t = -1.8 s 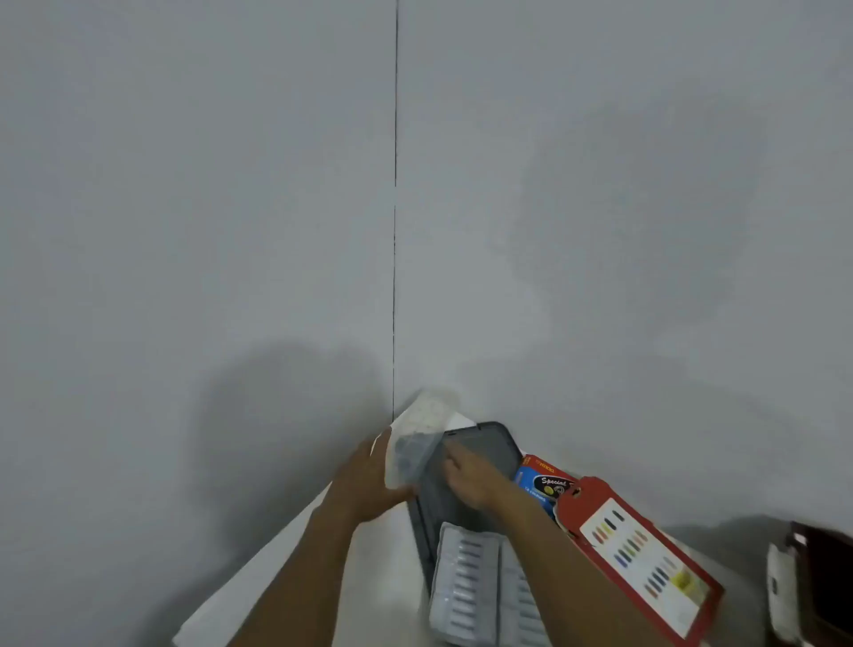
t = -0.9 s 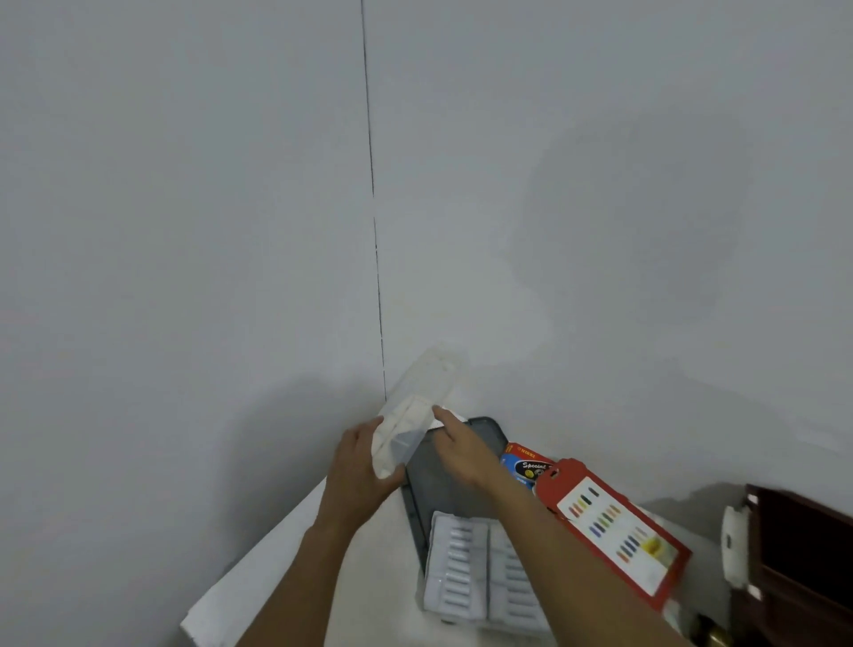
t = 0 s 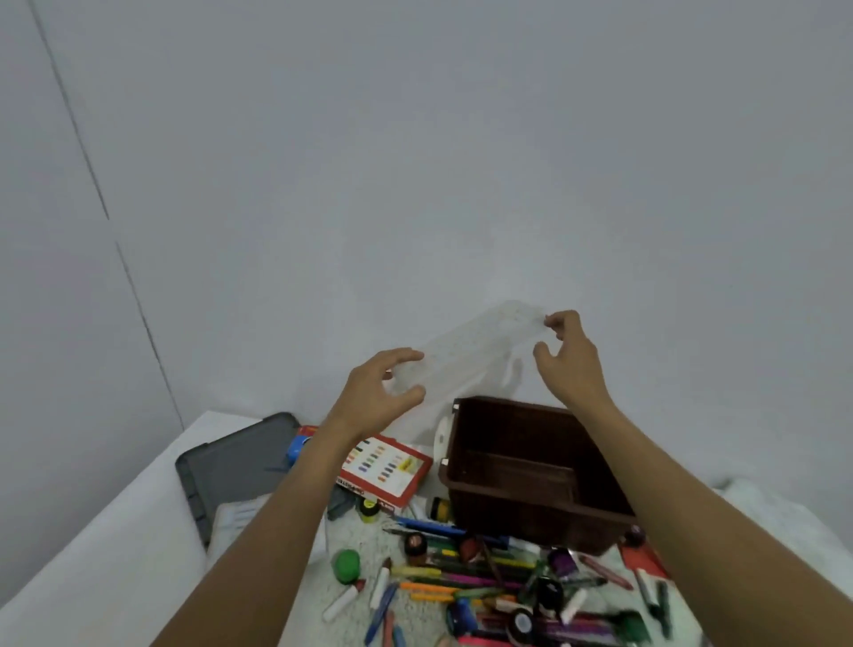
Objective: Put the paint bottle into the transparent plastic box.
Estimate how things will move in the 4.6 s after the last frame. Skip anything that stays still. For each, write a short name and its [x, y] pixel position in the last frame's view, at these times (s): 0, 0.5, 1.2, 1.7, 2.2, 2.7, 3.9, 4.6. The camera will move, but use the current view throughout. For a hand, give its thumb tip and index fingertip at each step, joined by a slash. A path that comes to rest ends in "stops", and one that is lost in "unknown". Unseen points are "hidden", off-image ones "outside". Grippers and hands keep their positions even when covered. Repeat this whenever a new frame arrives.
transparent plastic box: [471, 351] [609, 401] [591, 520] outside outside outside outside outside
left hand: [422, 387]/[425, 355] [522, 371]/[544, 379] [512, 463]/[495, 472] [483, 630]/[481, 631] outside outside outside outside
right hand: [540, 344]/[546, 322] [694, 407]/[691, 387] [692, 519]/[683, 506] outside outside outside outside/[573, 625] outside/[580, 626]

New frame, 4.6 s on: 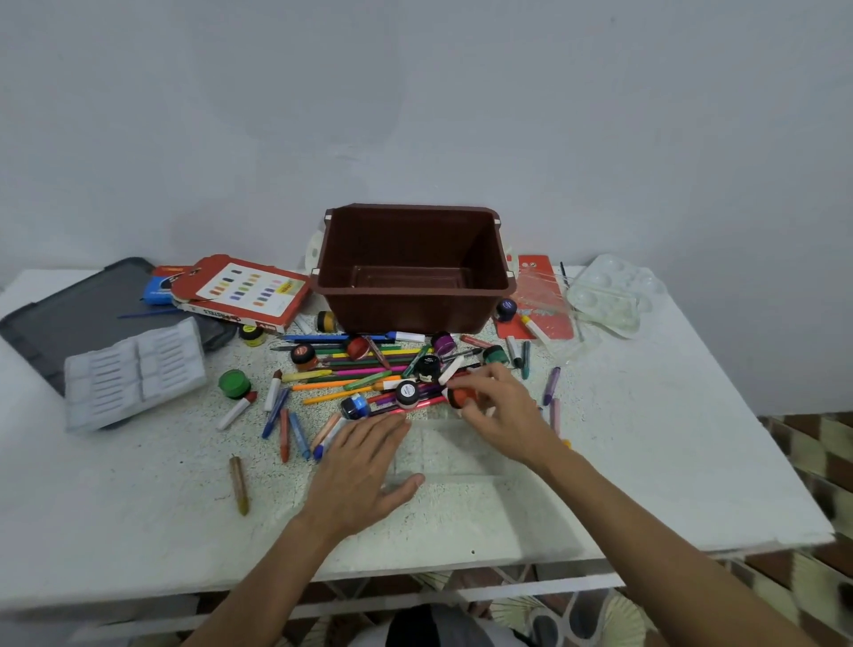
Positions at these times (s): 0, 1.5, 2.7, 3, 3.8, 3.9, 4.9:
orange paint bottle: [460, 396] [489, 436] stops
teal green paint bottle: [494, 355] [494, 355] [510, 398] [502, 446] [495, 461] stops
right hand: [460, 401]/[446, 381] [493, 413]/[493, 397] [504, 413]/[512, 402] [494, 463]/[505, 452] [491, 464]/[496, 459] [499, 445]/[503, 446] [510, 306]/[507, 307]

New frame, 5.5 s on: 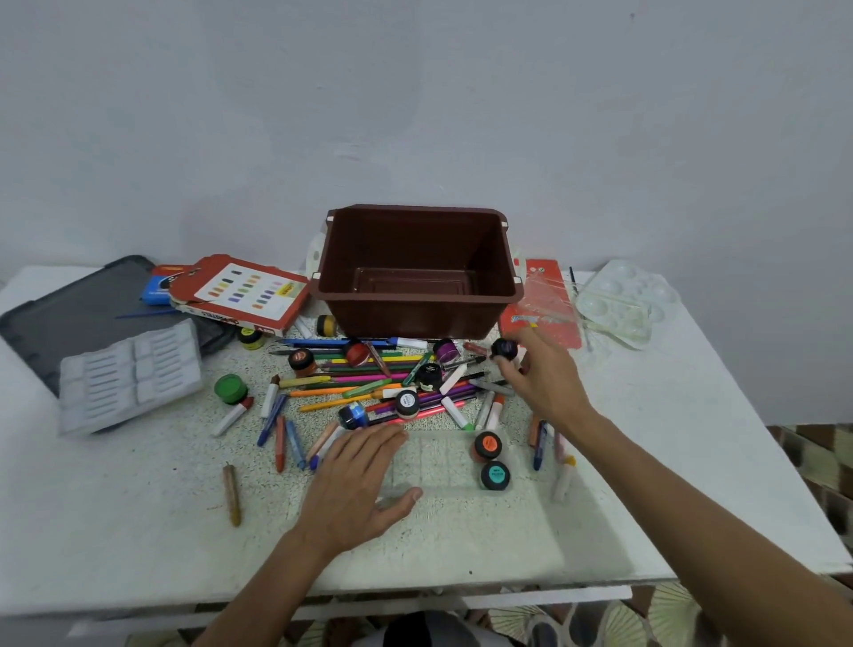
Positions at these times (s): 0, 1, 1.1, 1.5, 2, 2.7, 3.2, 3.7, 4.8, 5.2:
dark blue paint bottle: [504, 350] [462, 447] stops
purple paint bottle: [445, 351] [445, 351] [445, 351] [445, 351] [442, 350] [460, 445] [464, 473] stops
white paint bottle: [407, 402] [407, 402] [407, 402] [407, 402] [407, 402] [407, 402] [407, 402] [407, 402] [425, 429] [436, 449]
left hand: [419, 487]/[404, 436] [417, 487]/[404, 437] [418, 488]/[404, 437] [419, 489]/[404, 437] [420, 488]/[404, 437] [418, 486]/[403, 436] [419, 486]/[403, 437] [417, 485]/[406, 433] [436, 440]/[430, 404] [441, 464]/[443, 439]
right hand: [499, 358]/[503, 344] [467, 456]/[466, 439] [469, 437]/[468, 423] [456, 362]/[454, 354] [444, 349]/[441, 338] [462, 467]/[463, 449] [462, 488]/[467, 481] [474, 483]/[479, 453] [473, 493]/[476, 444] [473, 493]/[476, 442]

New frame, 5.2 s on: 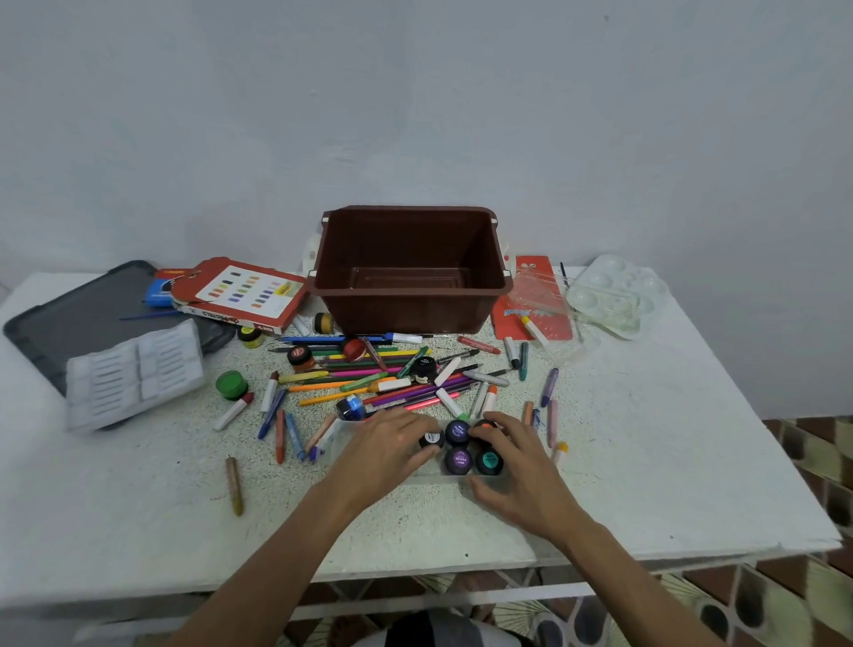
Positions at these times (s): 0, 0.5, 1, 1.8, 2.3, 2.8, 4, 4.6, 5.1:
black paint bottle: [422, 368] [422, 368] [426, 367] [402, 437] [433, 460] stops
light blue paint bottle: [350, 407] [350, 407] [350, 407] [350, 407] [350, 407] hidden [398, 442] [404, 435] [404, 435]
left hand: [436, 451]/[437, 428] [440, 433]/[436, 414] [429, 370]/[434, 340] [410, 454]/[408, 424] [434, 476]/[428, 461] [387, 427]/[385, 415] [403, 454]/[403, 437] [409, 436]/[404, 415] [350, 344]/[341, 333]

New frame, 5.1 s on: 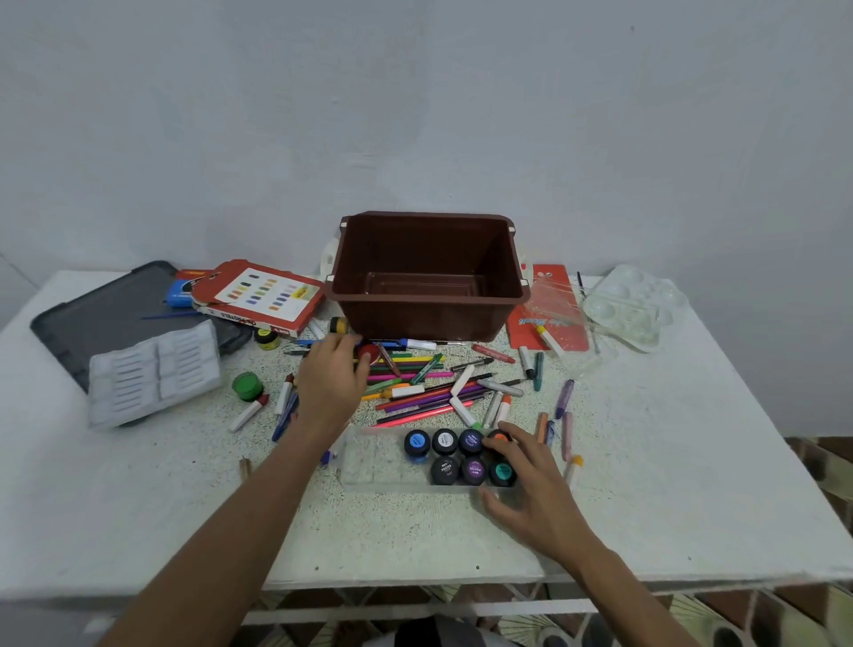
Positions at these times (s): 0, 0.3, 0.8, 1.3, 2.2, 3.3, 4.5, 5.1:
red paint bottle: [368, 352] [371, 352] [376, 381] [393, 462] [415, 470] stops
brown paint bottle: [315, 361] [315, 361] [315, 361] [315, 361] [315, 361] [321, 357] [388, 443] [388, 441]
left hand: [365, 349]/[356, 338] [376, 348]/[361, 342] [389, 395]/[380, 379] [406, 476]/[402, 465] [402, 464]/[402, 456] [330, 366]/[325, 343] [395, 452]/[399, 428] [335, 342]/[325, 324]
right hand: [477, 490]/[483, 440] [478, 490]/[483, 439] [478, 489]/[482, 441] [479, 489]/[483, 441] [479, 490]/[482, 437] [443, 488]/[447, 434] stops

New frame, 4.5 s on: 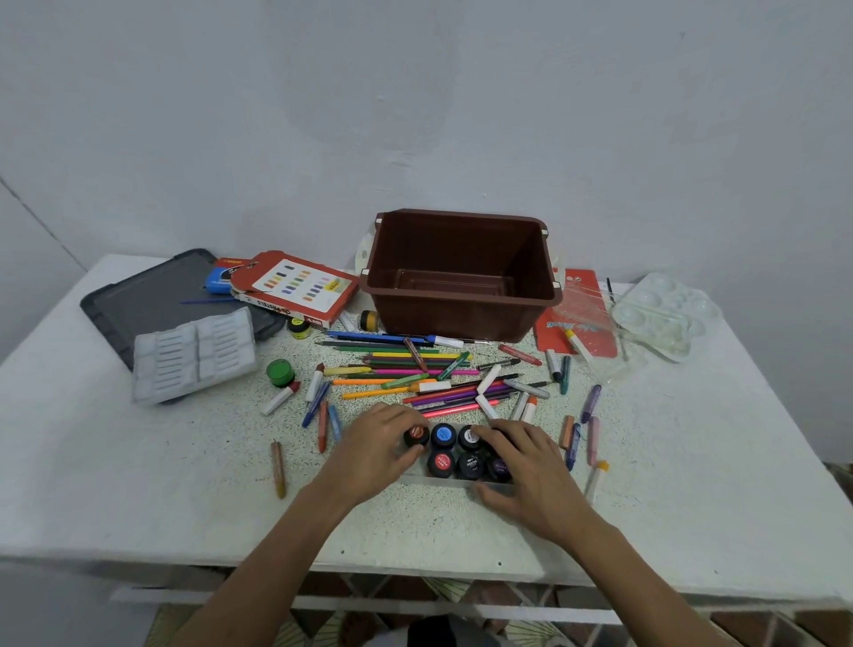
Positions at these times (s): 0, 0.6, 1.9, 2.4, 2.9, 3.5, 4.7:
ochre yellow paint bottle: [369, 320] [369, 320] [379, 372] [397, 454] [414, 460] stops
lemon yellow paint bottle: [299, 326] [299, 326] [299, 326] [299, 326] [299, 326] [299, 326] [356, 345]
left hand: [422, 445]/[427, 421] [366, 334]/[357, 316] [386, 383]/[383, 358] [410, 463]/[407, 431] [425, 474]/[412, 446] [313, 348]/[304, 338] [368, 360]/[360, 331]
right hand: [473, 483]/[476, 432] [471, 484]/[474, 433] [471, 483]/[476, 434] [471, 483]/[475, 433] [469, 483]/[475, 434] [457, 484]/[461, 421] [457, 481]/[461, 419]

